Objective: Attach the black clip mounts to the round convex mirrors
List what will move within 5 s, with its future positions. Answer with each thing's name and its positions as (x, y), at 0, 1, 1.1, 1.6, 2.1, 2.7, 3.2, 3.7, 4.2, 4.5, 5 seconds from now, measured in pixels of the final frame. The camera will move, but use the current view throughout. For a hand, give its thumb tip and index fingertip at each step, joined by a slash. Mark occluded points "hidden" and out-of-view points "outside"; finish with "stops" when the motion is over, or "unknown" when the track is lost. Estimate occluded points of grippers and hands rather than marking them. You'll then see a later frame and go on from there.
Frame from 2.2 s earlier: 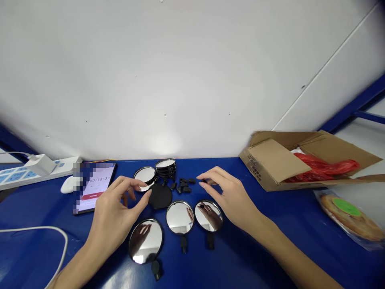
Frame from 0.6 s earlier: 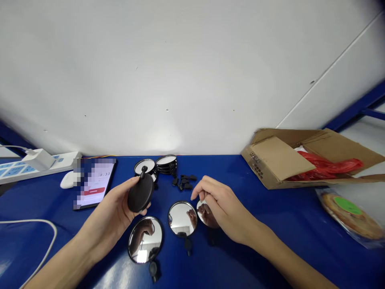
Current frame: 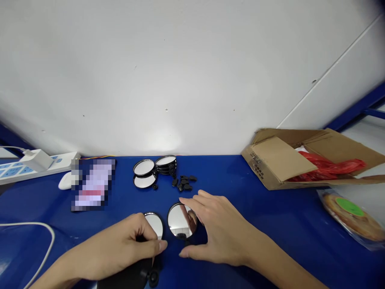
round convex mirror with black back: (123, 278) (135, 242) (139, 232) (157, 200) (156, 219) (153, 201) (152, 201) (154, 201) (157, 205) (157, 206) (158, 210)
black clip mount: hidden hidden hidden (211, 194) hidden hidden (186, 218) (188, 204) (188, 203) (187, 205) (186, 208)
left hand: (172, 246)/(148, 266) (158, 203)/(155, 218) (157, 201)/(158, 210) (162, 196)/(166, 199) (151, 188)/(168, 198) (160, 191)/(165, 206) (157, 193)/(158, 196) (158, 196)/(151, 201) (162, 202)/(153, 211) (161, 203)/(148, 216) (165, 209)/(152, 219)
right hand: (178, 259)/(179, 201) (206, 229)/(205, 203) (206, 228)/(206, 203) (206, 204)/(207, 203) (195, 187)/(196, 201) (189, 206)/(184, 209) (185, 224)/(185, 215) (185, 211)/(184, 191) (186, 209)/(184, 201) (185, 213)/(183, 206) (180, 215)/(175, 207)

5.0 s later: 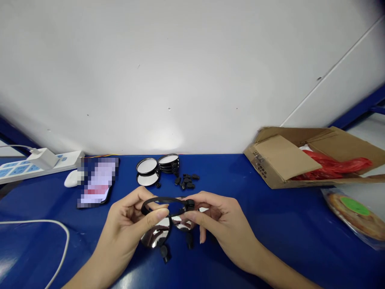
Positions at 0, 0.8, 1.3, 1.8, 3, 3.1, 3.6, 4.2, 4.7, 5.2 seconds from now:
round convex mirror with black back: (163, 207) (167, 206) (167, 206) (170, 208) (205, 204) (217, 194) (220, 212) (215, 211) (214, 207) (214, 207)
black clip mount: (189, 206) (193, 200) (194, 203) (196, 211) (206, 233) (218, 219) (215, 233) (213, 233) (213, 228) (213, 228)
left hand: (170, 206)/(156, 215) (168, 203)/(158, 215) (170, 201)/(169, 203) (179, 207)/(176, 197) (163, 198)/(172, 203) (155, 188)/(160, 193) (153, 187)/(156, 191) (154, 192)/(155, 196) (151, 186)/(153, 177) (160, 196)/(152, 174)
right hand: (184, 212)/(179, 204) (191, 202)/(182, 197) (188, 205)/(180, 197) (190, 219)/(190, 213) (203, 251)/(189, 190) (211, 228)/(198, 178) (213, 248)/(213, 212) (213, 245)/(209, 216) (209, 237)/(200, 204) (203, 228)/(197, 200)

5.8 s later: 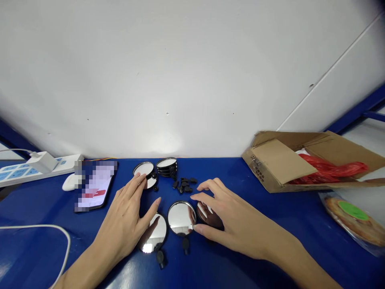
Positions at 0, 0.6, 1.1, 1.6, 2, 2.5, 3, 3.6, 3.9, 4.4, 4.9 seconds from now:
round convex mirror with black back: (144, 169) (142, 170) (142, 163) (192, 194) (177, 212) (157, 198) (157, 200) (161, 203) (162, 204) (165, 207) (167, 209)
black clip mount: hidden hidden hidden hidden hidden hidden hidden (212, 185) (204, 185) (195, 205) (193, 205)
left hand: (157, 200)/(151, 182) (159, 200)/(152, 177) (155, 197)/(150, 167) (165, 242)/(200, 218) (174, 218)/(175, 205) (161, 198)/(158, 204) (162, 198)/(158, 204) (164, 199)/(160, 205) (164, 200)/(162, 201) (167, 205)/(165, 208) (170, 207)/(167, 210)
right hand: (196, 227)/(191, 206) (193, 224)/(191, 208) (195, 202)/(194, 198) (194, 198)/(188, 208) (180, 219)/(196, 233) (199, 194)/(187, 192) (203, 191)/(195, 193) (212, 187)/(211, 186) (201, 188)/(204, 186) (187, 210)/(194, 202) (186, 211)/(190, 207)

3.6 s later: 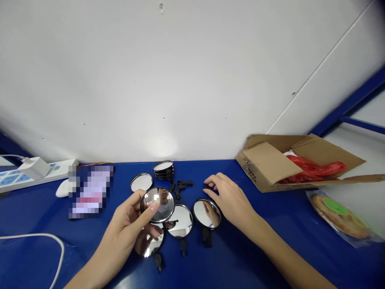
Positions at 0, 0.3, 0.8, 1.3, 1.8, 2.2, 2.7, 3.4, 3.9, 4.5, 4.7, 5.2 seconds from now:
round convex mirror with black back: (158, 205) (157, 206) (159, 209) (160, 211) (161, 216) (164, 219) (165, 220) (165, 213) (166, 205) (168, 197) (167, 198) (165, 227)
black clip mount: (207, 186) (199, 186) (190, 206) (189, 206) (190, 213) (191, 215) (190, 216) (189, 206) (189, 204) (191, 199) (190, 205) (182, 226)
left hand: (161, 202)/(157, 208) (161, 203)/(158, 203) (163, 207)/(162, 210) (166, 209)/(163, 212) (168, 216)/(167, 216) (172, 217)/(167, 224) (174, 218)/(170, 225) (177, 230)/(165, 190) (169, 223)/(159, 184) (164, 211)/(157, 183) (159, 204)/(156, 184) (160, 206)/(163, 194)
right hand: (207, 188)/(206, 187) (196, 190)/(199, 188) (183, 212)/(190, 203) (182, 212)/(187, 209) (186, 223)/(184, 213) (184, 223)/(184, 217) (180, 225)/(183, 221) (183, 208)/(181, 212) (185, 206)/(184, 209) (186, 203)/(186, 201) (185, 208)/(187, 206) (167, 281)/(168, 207)

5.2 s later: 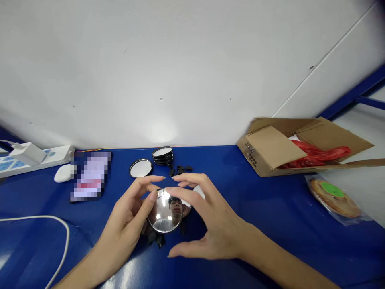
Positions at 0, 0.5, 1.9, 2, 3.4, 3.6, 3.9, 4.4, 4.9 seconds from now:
round convex mirror with black back: (165, 210) (171, 201) (180, 203) stops
round convex mirror with black back: (141, 169) (141, 169) (141, 168) (140, 168) (145, 173) (148, 176) (157, 183) (156, 186) (157, 188)
black clip mount: (182, 209) (172, 232) (181, 225) stops
black clip mount: hidden hidden hidden hidden (205, 164) (189, 173) (185, 181) (182, 186) (184, 188)
left hand: (159, 191)/(162, 179) (160, 195)/(161, 174) (146, 174)/(150, 162) (147, 171)/(148, 158) (150, 177)/(149, 174) (154, 181)/(153, 177) (164, 189)/(161, 183) (163, 191)/(160, 179) (165, 190)/(158, 168)
right hand: (167, 257)/(168, 192) (165, 247)/(165, 191) (190, 187)/(183, 176) (198, 176)/(187, 173) (202, 166)/(198, 163) (189, 177)/(186, 169) (183, 184)/(183, 179) (182, 190)/(182, 184) (182, 193)/(184, 187)

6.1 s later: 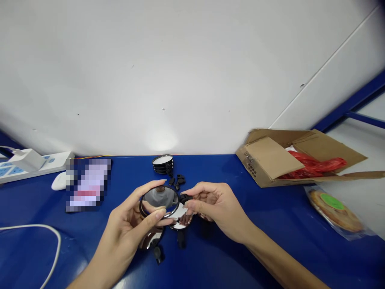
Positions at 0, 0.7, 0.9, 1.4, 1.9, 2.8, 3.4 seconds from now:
round convex mirror with black back: (160, 202) (160, 198) (162, 199) (164, 204) (143, 223) (148, 230) (147, 230)
black clip mount: (186, 199) (184, 203) (185, 207) (181, 219) (154, 248) (153, 259) (150, 258)
left hand: (166, 207)/(161, 182) (166, 200)/(156, 173) (166, 203)/(158, 174) (169, 217)/(167, 183) (134, 246)/(160, 205) (134, 251)/(165, 217) (133, 256)/(167, 207)
right hand: (184, 204)/(183, 199) (182, 208)/(181, 203) (182, 210)/(183, 207) (183, 217)/(183, 220) (193, 217)/(187, 210) (195, 214)/(187, 202) (193, 210)/(185, 196)

